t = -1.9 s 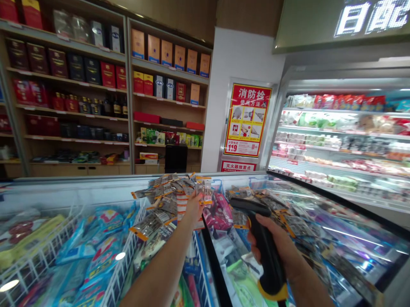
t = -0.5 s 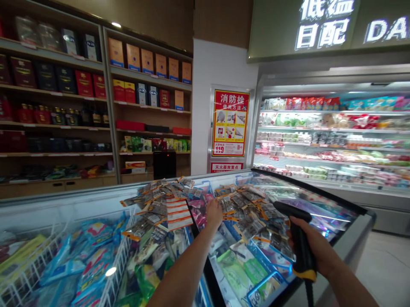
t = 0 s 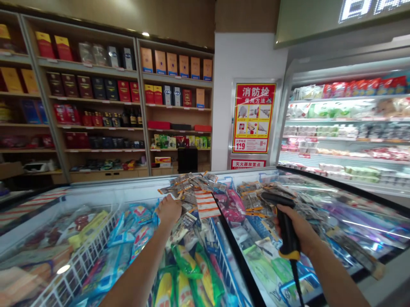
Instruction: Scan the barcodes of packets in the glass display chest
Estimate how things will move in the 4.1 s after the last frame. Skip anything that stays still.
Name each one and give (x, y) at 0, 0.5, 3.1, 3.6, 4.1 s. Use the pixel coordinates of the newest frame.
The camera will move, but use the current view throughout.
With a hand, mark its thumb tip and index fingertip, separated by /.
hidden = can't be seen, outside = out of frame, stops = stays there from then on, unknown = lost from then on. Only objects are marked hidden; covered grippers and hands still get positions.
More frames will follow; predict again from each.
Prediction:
black and yellow barcode scanner: (285, 222) (280, 223) (324, 232) (329, 237) (282, 224)
clear snack packet with orange edges: hidden (190, 207) (251, 192) (253, 191) hidden
left hand: (179, 202)/(177, 197) (192, 217)/(192, 201) (252, 192)/(248, 185) (253, 200)/(254, 191) (192, 200)/(194, 194)
right hand: (275, 207)/(275, 214) (270, 206)/(272, 214) (313, 213)/(312, 219) (316, 215)/(317, 224) (272, 206)/(272, 213)

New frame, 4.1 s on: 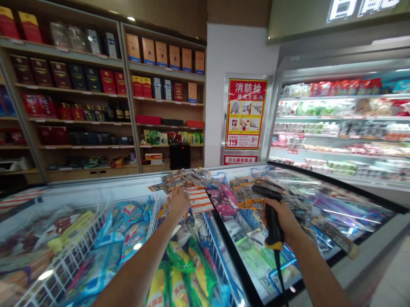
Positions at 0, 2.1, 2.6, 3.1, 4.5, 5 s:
black and yellow barcode scanner: (272, 215) (252, 225) (289, 221) (331, 230) (258, 197) (259, 202)
clear snack packet with orange edges: (174, 194) (212, 186) (222, 188) (250, 182) hidden hidden
left hand: (185, 196)/(187, 190) (208, 180)/(209, 178) (222, 180)/(222, 180) (253, 182)/(246, 176) (216, 182)/(215, 179) (212, 185)/(212, 184)
right hand: (263, 198)/(263, 206) (242, 208)/(242, 216) (279, 203)/(279, 210) (319, 212)/(319, 218) (253, 185)/(252, 190) (252, 190)/(252, 197)

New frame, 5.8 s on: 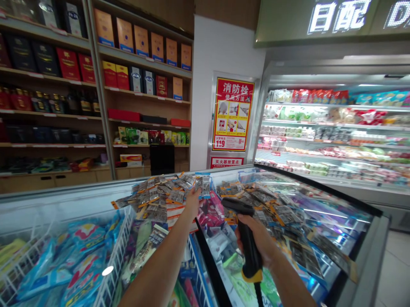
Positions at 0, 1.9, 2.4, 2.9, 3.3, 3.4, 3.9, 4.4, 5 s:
black and yellow barcode scanner: (246, 236) (302, 231) (306, 233) (261, 221) (248, 225) (251, 228) (256, 230) (256, 230) (253, 236)
clear snack packet with orange edges: (202, 187) hidden (240, 196) hidden hidden hidden hidden hidden hidden
clear snack packet with orange edges: hidden hidden hidden hidden hidden hidden (195, 195) (205, 191) (209, 187)
right hand: (237, 215)/(236, 226) (292, 211)/(291, 217) (296, 212)/(294, 219) (253, 202)/(252, 208) (239, 207)/(240, 218) (242, 210)/(243, 220) (248, 212)/(248, 221) (247, 211)/(246, 220) (242, 215)/(240, 224)

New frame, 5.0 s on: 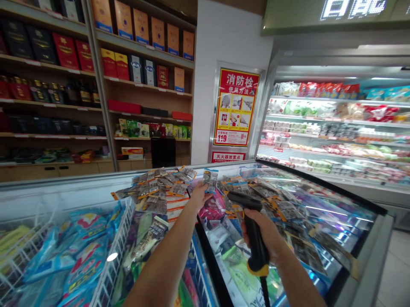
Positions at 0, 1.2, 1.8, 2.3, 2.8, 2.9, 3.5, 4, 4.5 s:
black and yellow barcode scanner: (253, 230) (333, 240) (320, 239) (292, 229) (257, 232) (250, 235) (252, 240) (323, 244) (349, 257)
clear snack packet with orange edges: (209, 181) (240, 188) hidden hidden hidden hidden hidden hidden hidden
clear snack packet with orange edges: hidden hidden hidden (179, 188) (202, 185) (203, 184) (203, 183) (226, 191) (233, 199)
left hand: (209, 185)/(208, 182) (243, 188)/(241, 189) (215, 189)/(213, 184) (189, 195)/(187, 197) (197, 188)/(196, 187) (199, 186)/(198, 184) (200, 185)/(198, 183) (220, 191)/(216, 186) (215, 196)/(214, 190)
right hand: (243, 209)/(240, 218) (319, 216)/(318, 223) (307, 216)/(307, 224) (281, 209)/(281, 217) (250, 210)/(248, 217) (243, 212)/(240, 222) (244, 215)/(240, 225) (309, 219)/(307, 227) (335, 231)/(335, 238)

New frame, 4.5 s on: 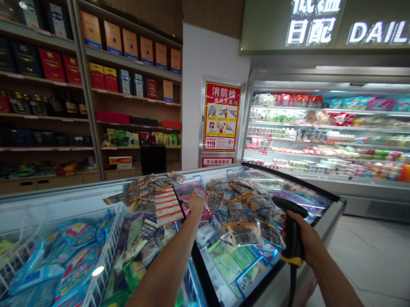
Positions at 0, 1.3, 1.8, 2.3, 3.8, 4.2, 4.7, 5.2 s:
black and yellow barcode scanner: (293, 229) (230, 219) (229, 225) (230, 233) (292, 237) (258, 228) (244, 227) (247, 227)
clear snack packet with orange edges: hidden (136, 196) (176, 191) (187, 195) (217, 192) hidden hidden hidden
clear snack packet with orange edges: hidden hidden hidden hidden hidden hidden (137, 198) (165, 194)
left hand: (200, 196)/(200, 191) (143, 208)/(138, 197) (174, 188)/(172, 186) (186, 188)/(184, 187) (207, 188)/(209, 185) (167, 191)/(170, 186) (149, 199)/(149, 197) unknown
right hand: (285, 212)/(284, 217) (224, 203)/(223, 209) (224, 207)/(223, 215) (221, 215)/(220, 224) (281, 216)/(280, 223) (249, 211)/(250, 218) (236, 209)/(236, 217) (239, 210)/(239, 217)

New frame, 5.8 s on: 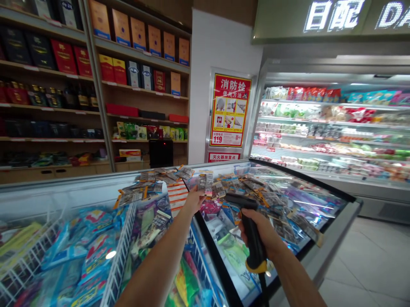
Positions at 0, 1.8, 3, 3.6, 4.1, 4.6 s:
black and yellow barcode scanner: (250, 230) (258, 221) (253, 231) (252, 236) (256, 232) (294, 221)
right hand: (241, 209)/(240, 218) (250, 203)/(249, 210) (245, 209)/(243, 218) (242, 214)/(240, 223) (247, 212)/(245, 219) (285, 204)/(286, 210)

